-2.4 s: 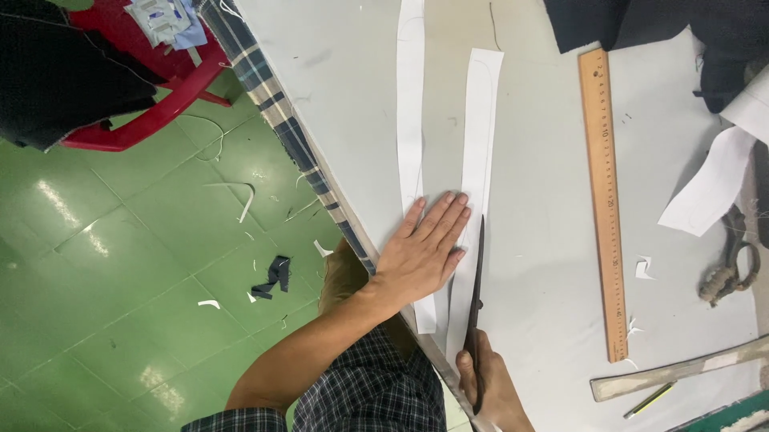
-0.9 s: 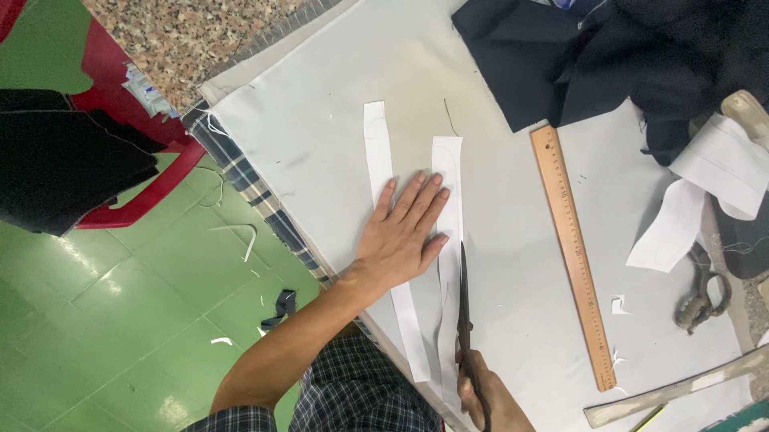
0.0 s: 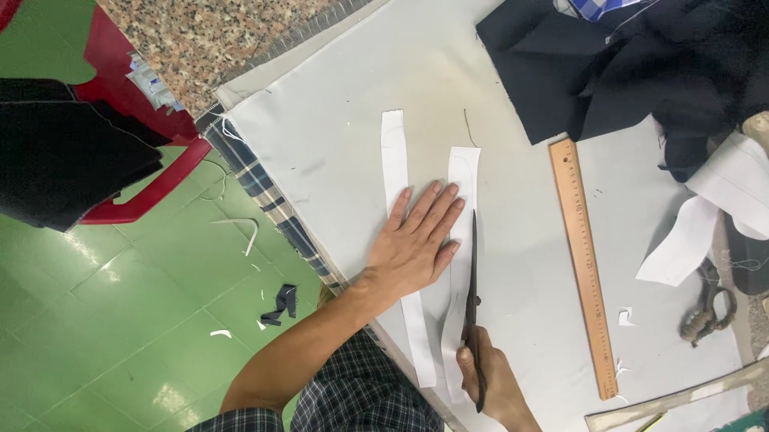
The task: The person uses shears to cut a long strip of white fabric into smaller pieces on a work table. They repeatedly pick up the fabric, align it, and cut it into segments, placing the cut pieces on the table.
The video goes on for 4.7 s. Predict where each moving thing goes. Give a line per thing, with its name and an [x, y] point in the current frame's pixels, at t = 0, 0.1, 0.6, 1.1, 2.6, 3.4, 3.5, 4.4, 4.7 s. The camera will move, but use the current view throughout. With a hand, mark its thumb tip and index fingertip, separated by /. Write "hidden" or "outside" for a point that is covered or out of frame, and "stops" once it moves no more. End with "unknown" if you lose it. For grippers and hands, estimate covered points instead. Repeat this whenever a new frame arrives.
large dark tailor's shears: [473, 306] [474, 306] [476, 303] [472, 312] [473, 300] [475, 267] [475, 267] [529, 294] [534, 354]
left hand: [458, 243]/[463, 199] [459, 243]/[464, 198] [458, 242]/[460, 195] [456, 241]/[470, 203] [455, 215]/[468, 173] [454, 216]/[463, 169] [454, 216]/[463, 170] [425, 195]/[430, 143] [356, 263]/[360, 245]
right hand: [462, 347]/[462, 348] [462, 347]/[462, 347] [467, 350]/[460, 346] [467, 361]/[457, 355] [461, 338]/[464, 345] [460, 310]/[460, 309] [460, 309]/[462, 313] [502, 332]/[498, 323] [510, 392]/[505, 375]

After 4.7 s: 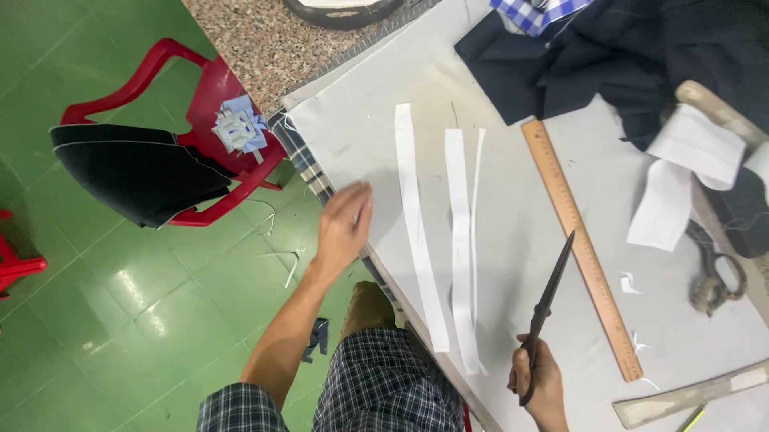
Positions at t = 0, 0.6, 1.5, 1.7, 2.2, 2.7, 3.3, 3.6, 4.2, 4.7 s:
large dark tailor's shears: [541, 314] [600, 377] [658, 389] [681, 388] outside outside outside outside outside outside
wide white fabric strip: [461, 250] [451, 242] [511, 319] [474, 305] [550, 321] [554, 301] [563, 293] [562, 298] [551, 297] [553, 300]
left hand: [372, 203]/[375, 190] [451, 341]/[469, 321] [555, 394]/[551, 358] outside outside/[612, 421] [635, 405]/[614, 389] [639, 396]/[627, 384] [635, 399]/[617, 388] [630, 397]/[610, 387] [640, 407]/[627, 390]
right hand: [520, 347]/[517, 342] [557, 406]/[563, 394] [563, 404]/[596, 394] [572, 398]/[609, 393] outside outside/[501, 431] outside/[509, 430] outside/[503, 426] outside/[553, 417] outside/[522, 429]

